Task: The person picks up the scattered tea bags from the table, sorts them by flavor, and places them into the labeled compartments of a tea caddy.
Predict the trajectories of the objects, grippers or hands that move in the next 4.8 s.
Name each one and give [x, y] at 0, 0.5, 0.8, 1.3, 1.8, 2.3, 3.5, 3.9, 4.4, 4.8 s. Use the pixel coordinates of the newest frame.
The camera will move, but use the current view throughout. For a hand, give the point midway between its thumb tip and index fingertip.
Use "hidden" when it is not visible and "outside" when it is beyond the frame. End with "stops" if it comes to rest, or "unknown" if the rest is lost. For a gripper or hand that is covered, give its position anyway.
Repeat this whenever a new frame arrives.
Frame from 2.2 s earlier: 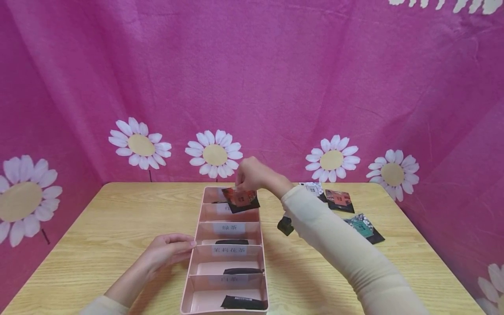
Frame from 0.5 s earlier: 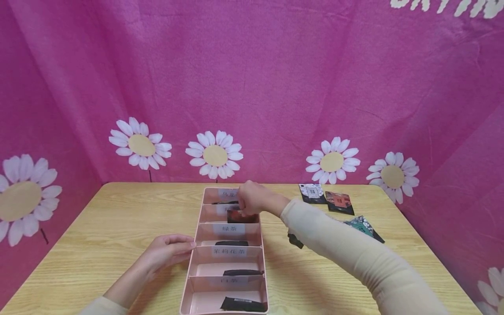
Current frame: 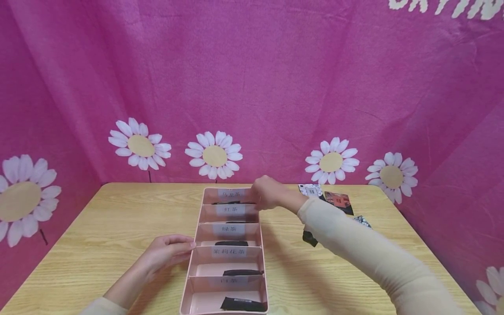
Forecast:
green and black tea bag: [362, 221] [362, 221] [362, 221] [362, 221] [357, 230] [359, 232] [323, 234] stops
right hand: [260, 204] [289, 206] [307, 211] [330, 217] [349, 222] [355, 226] [323, 228] [322, 224] [325, 226] [326, 224]

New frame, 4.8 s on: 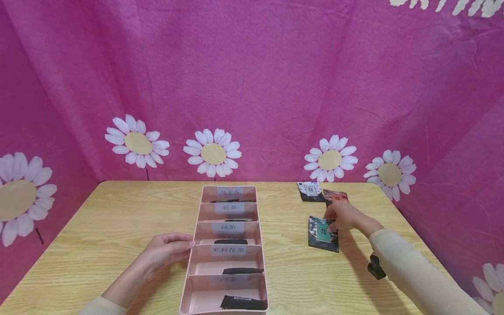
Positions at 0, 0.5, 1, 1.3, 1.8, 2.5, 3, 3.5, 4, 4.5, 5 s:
green and black tea bag: [323, 234] [319, 232] [313, 231] [309, 230] [304, 225] [296, 218] [285, 216] [271, 214] [250, 225] [226, 234] [212, 245]
right hand: [325, 222] [323, 219] [317, 216] [313, 215] [310, 213] [303, 208] [293, 205] [279, 204] [259, 214] [236, 223] [224, 232]

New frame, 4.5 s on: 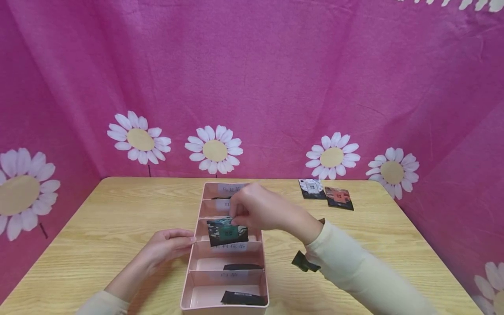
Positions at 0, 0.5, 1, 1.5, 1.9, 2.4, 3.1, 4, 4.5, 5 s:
green and black tea bag: [227, 231] [213, 241] [214, 249] [211, 256] [210, 260] [212, 263] stops
white and black tea bag: [313, 189] [313, 189] [313, 189] [313, 189] [313, 189] [313, 189] [313, 189] [309, 187] [310, 189] [304, 200]
right hand: [237, 220] [226, 229] [227, 235] [223, 250] [223, 254] [236, 238] [282, 205] [304, 192] [308, 198] [303, 210]

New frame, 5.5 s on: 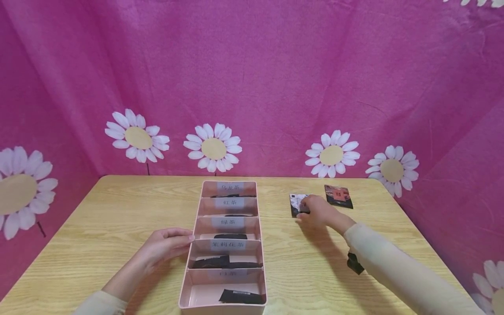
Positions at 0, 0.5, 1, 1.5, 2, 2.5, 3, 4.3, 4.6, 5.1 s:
white and black tea bag: [302, 205] [303, 206] [304, 207] [304, 208] [303, 212] [300, 217] [299, 216] [274, 210] [258, 218] [231, 240]
right hand: [301, 209] [306, 198] [306, 200] [309, 198] [309, 200] [308, 204] [307, 204] [285, 200] [268, 207] [243, 226]

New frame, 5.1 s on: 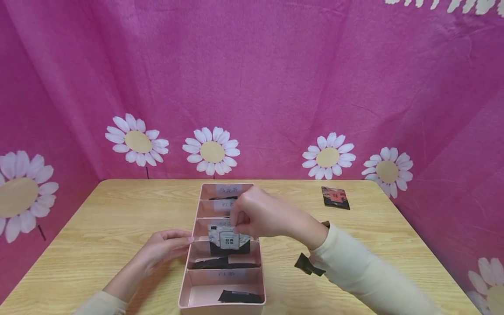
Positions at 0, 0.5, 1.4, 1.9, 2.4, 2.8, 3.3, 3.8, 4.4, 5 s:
white and black tea bag: [229, 240] [209, 267] [207, 294] stops
red and black tea bag: [335, 198] [335, 198] [335, 198] [335, 198] [335, 198] [335, 198] [329, 193] [326, 196] [317, 207] [319, 207]
right hand: [241, 226] [222, 249] [220, 279] [234, 259] [273, 217] [302, 198] [329, 196] [330, 203] [320, 214] [322, 206]

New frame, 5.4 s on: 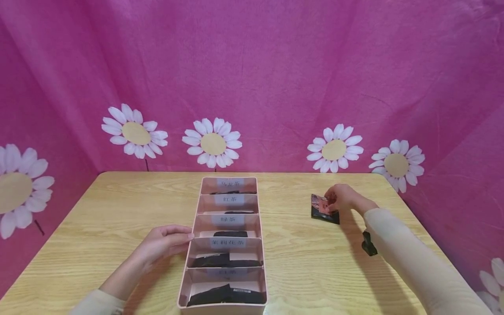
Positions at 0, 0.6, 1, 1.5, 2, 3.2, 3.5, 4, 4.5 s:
red and black tea bag: [324, 208] [323, 210] [321, 210] [318, 209] [312, 202] [282, 196] [275, 194] [254, 190] [229, 202]
right hand: [327, 202] [328, 198] [328, 197] [325, 194] [321, 189] [293, 182] [285, 180] [265, 175] [237, 187]

